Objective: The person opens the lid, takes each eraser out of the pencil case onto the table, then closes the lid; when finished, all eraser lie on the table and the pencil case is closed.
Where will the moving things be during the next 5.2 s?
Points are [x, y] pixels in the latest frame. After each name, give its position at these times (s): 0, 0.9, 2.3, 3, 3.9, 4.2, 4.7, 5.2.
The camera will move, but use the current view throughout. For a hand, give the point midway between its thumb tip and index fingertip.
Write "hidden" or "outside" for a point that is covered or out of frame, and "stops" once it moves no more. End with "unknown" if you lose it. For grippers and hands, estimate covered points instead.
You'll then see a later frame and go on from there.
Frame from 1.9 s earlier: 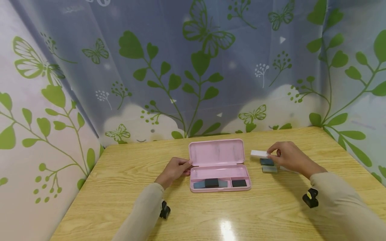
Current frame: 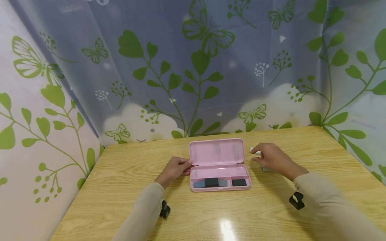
black eraser: [212, 182] [212, 182] [221, 176] [247, 171] [265, 175] stops
right hand: [249, 155] [220, 176] [224, 175] [248, 170] [265, 174] [264, 173] [252, 174] [239, 179]

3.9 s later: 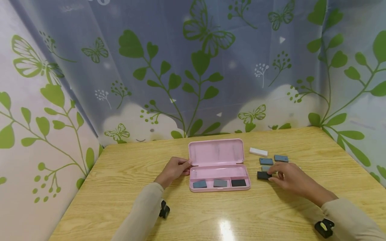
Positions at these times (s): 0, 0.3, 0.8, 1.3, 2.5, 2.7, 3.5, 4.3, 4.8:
black eraser: [238, 183] [238, 183] [238, 183] [238, 183] [238, 182] [238, 182] [251, 173] [281, 176] [285, 178]
right hand: [264, 174] [264, 173] [252, 174] [239, 180] [238, 179] [238, 178] [250, 169] [279, 171] [282, 172]

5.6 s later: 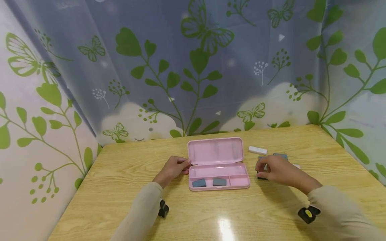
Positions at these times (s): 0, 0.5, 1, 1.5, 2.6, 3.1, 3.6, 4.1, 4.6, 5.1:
gray eraser: [220, 181] [220, 181] [220, 181] [218, 182] [223, 181] [239, 174] [258, 178] [266, 186] stops
right hand: [253, 171] [231, 176] [223, 179] [223, 179] [226, 175] [242, 170] [258, 173] [266, 181] [267, 181] [250, 175]

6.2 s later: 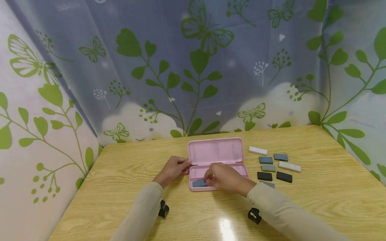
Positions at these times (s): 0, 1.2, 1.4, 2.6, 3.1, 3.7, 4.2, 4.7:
blue eraser: [199, 183] [199, 184] [199, 184] [201, 182] [220, 174] [260, 173] [283, 182] [287, 186]
right hand: [206, 179] [206, 180] [205, 180] [203, 178] [222, 170] [258, 168] [280, 176] [285, 179]

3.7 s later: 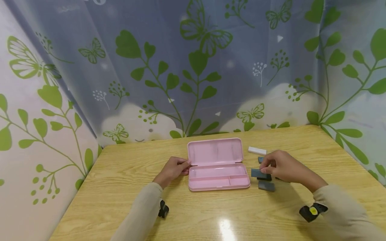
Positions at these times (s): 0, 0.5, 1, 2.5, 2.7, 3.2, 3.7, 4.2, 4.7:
pink pencil case: [218, 165] [218, 165] [218, 165] [216, 165] [216, 166] [216, 173] [217, 176] stops
blue eraser: [259, 173] [282, 181] [286, 186] hidden [280, 185] hidden hidden hidden hidden
left hand: [192, 161] [192, 160] [192, 160] [189, 146] [189, 146] [189, 154] [196, 166] [199, 170] unknown
right hand: [258, 168] [279, 176] [284, 179] [236, 146] [237, 146] [240, 153] [235, 166] [236, 169] [237, 169]

